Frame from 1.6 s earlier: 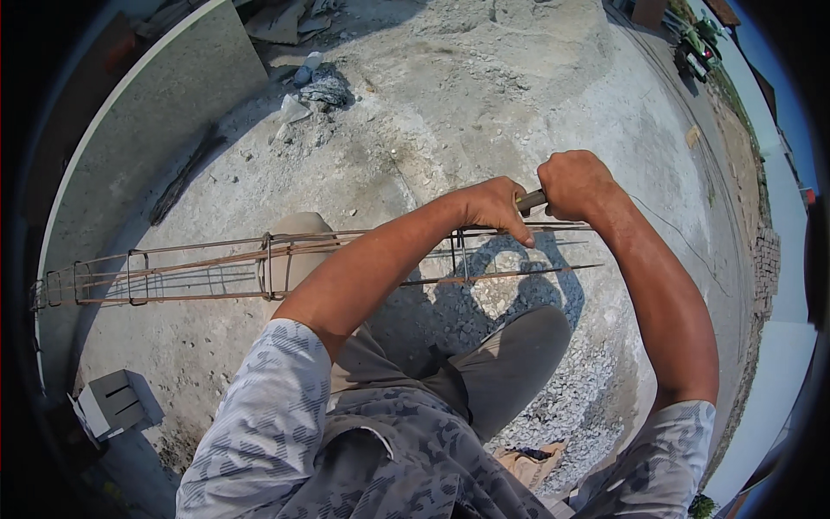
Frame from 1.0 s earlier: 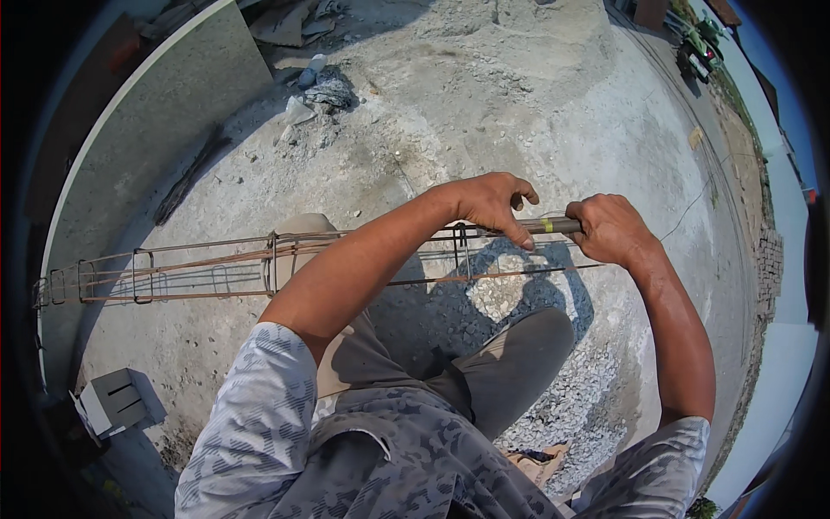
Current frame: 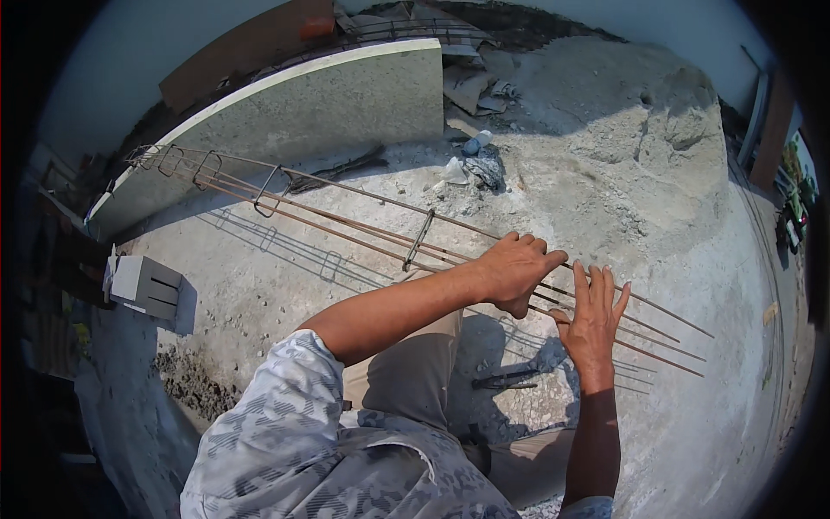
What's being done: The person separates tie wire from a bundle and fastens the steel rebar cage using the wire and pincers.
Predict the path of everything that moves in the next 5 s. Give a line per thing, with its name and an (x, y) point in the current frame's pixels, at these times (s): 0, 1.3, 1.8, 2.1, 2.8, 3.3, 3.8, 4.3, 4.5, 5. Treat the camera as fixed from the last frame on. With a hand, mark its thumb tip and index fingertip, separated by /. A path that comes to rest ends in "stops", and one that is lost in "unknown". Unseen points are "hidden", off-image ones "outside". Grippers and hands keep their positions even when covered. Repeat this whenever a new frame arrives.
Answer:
long steel rebar cage: (363, 223) (289, 195) (323, 266) (323, 266) (323, 266) (323, 266) (323, 266) (323, 266) (323, 266) (158, 171)
left hand: (513, 301)/(555, 252) (568, 119)/(538, 187) unknown
right hand: (559, 311)/(581, 266) (560, 295)/(573, 254) (429, 470)/(438, 425) (548, 434)/(557, 407) (339, 297)/(367, 296) (261, 105)/(262, 112) (179, 149)/(182, 152) (148, 152)/(151, 156) (156, 172)/(156, 177) (161, 183)/(166, 186)

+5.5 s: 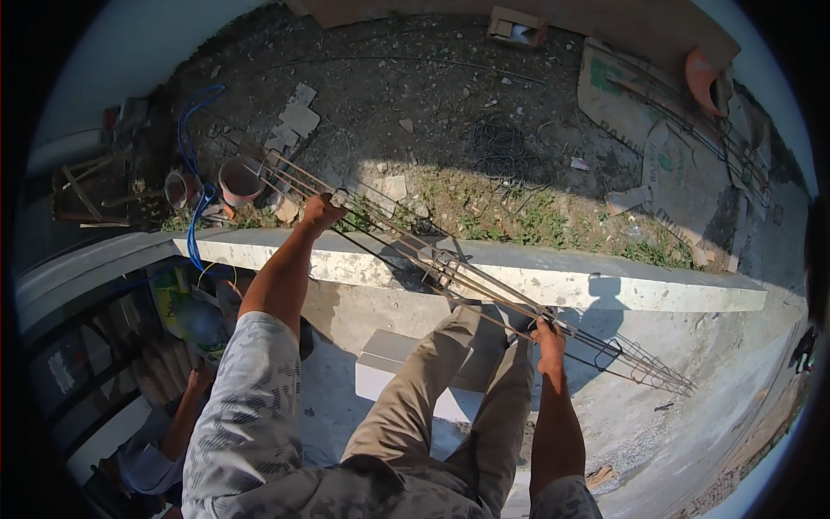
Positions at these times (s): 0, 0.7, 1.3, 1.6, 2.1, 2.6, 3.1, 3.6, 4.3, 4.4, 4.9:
long steel rebar cage: (499, 298) (512, 349) (640, 425) (664, 417) (652, 383) (665, 382) (668, 377) (676, 371) (688, 375) stops
left hand: (343, 209)/(333, 206) (352, 245)/(335, 253) (453, 317)/(429, 324) (517, 331)/(499, 345) (639, 374)/(613, 365) (678, 400)/(659, 388) (657, 368)/(644, 359) (627, 335)/(622, 339) (618, 400)/(609, 388) (610, 428)/(602, 413) (603, 437)/(597, 428)
right hand: (539, 318)/(539, 323) (623, 389)/(604, 401) (679, 420)/(665, 425) (697, 412)/(684, 415) (721, 409)/(709, 423) (729, 414)/(720, 425) (714, 401)/(704, 408) (689, 375)/(680, 380) (658, 431)/(655, 425) (643, 448)/(642, 442) (650, 459)/(647, 457)

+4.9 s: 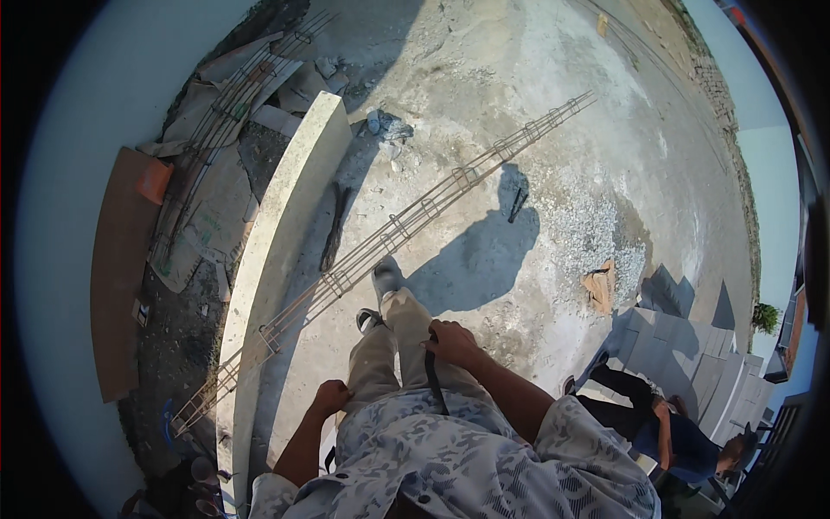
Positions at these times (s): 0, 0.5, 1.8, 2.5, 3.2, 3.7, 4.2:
long steel rebar cage: (396, 231) (396, 231) (396, 231) (435, 202) (417, 226) (417, 226) (406, 226)
thin tie wire strand: hidden hidden hidden (554, 147) (458, 181) (419, 207) (492, 186)
left hand: (353, 394)/(345, 394) (406, 368)/(396, 367) (375, 250)/(353, 228) (388, 221)/(381, 218) (436, 200)/(430, 186) (417, 208)/(412, 208) (389, 212)/(383, 214)
right hand: (428, 342)/(435, 338) (521, 336)/(522, 331) (514, 181)/(522, 175) (553, 152)/(552, 146) (467, 184)/(468, 182) (432, 203)/(425, 201) (440, 209)/(437, 205)

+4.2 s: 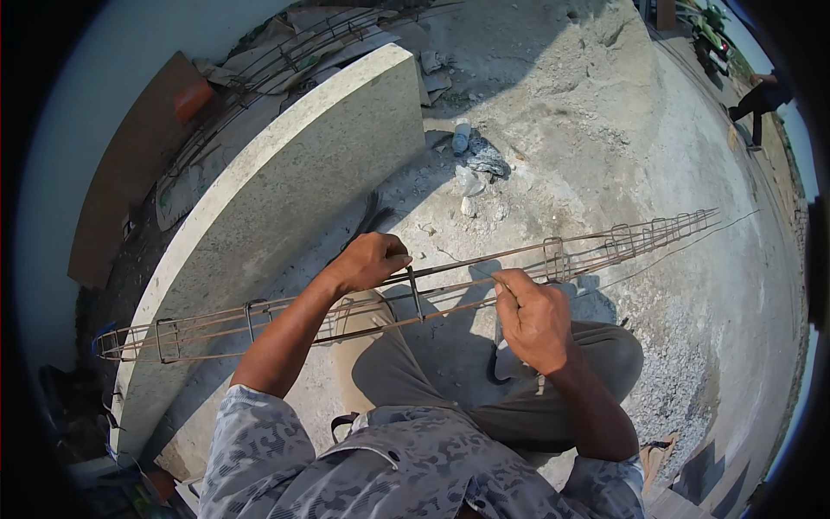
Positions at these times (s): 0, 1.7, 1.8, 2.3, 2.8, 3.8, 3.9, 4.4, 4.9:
thin tie wire strand: (622, 278) (414, 304) (414, 304) (411, 288) (419, 264) (418, 272) (418, 271) (419, 262) (431, 313)
left hand: (408, 257)/(400, 258) (407, 262)/(403, 262) (407, 261)/(403, 262) (414, 269)/(407, 266) (414, 275)/(406, 273) (416, 277)/(409, 275) (417, 278)/(410, 277) (419, 280)/(414, 277) (416, 271)/(415, 265)
right hand: (502, 287)/(499, 277) (411, 316)/(414, 310) (410, 316)/(413, 310) (414, 309)/(417, 305) (426, 259)/(435, 254) (428, 309)/(428, 297) (429, 305)/(429, 294) (431, 254)/(437, 249) (457, 352)/(470, 351)

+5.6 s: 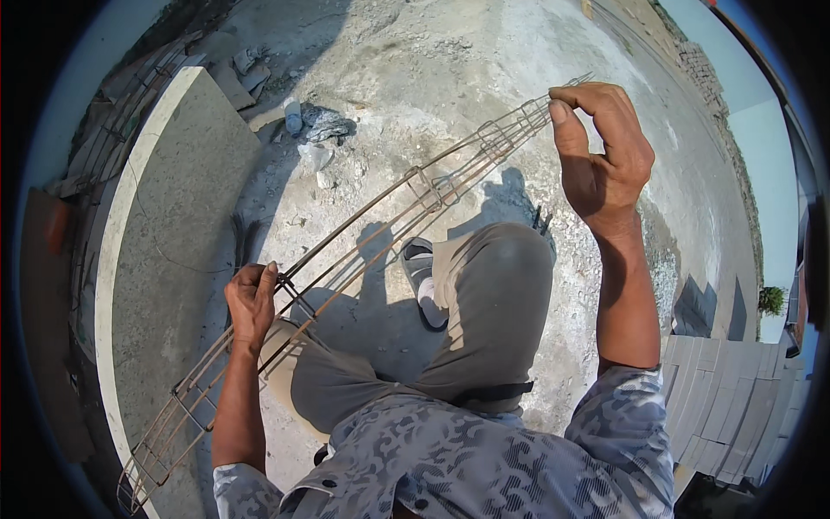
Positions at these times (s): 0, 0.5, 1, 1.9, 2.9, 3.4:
long steel rebar cage: (331, 266) (320, 285) (316, 295) (311, 297) stops
steel pincers: (541, 223) (541, 223) (527, 227) hidden (321, 174) (275, 264)
thin tie wire strand: (175, 259) (158, 217) (173, 228) (189, 236) (225, 233) (228, 228)
left hand: (272, 265)/(268, 279) (275, 273)/(271, 278) (260, 262)/(272, 276) (263, 254)/(282, 262) (262, 243)/(272, 233) (260, 240)/(271, 232)
right hand: (558, 106)/(556, 92) (518, 261)/(528, 256) (518, 262)/(527, 261) (514, 281)/(518, 280) (305, 157)/(304, 127) (356, 203)/(346, 198)

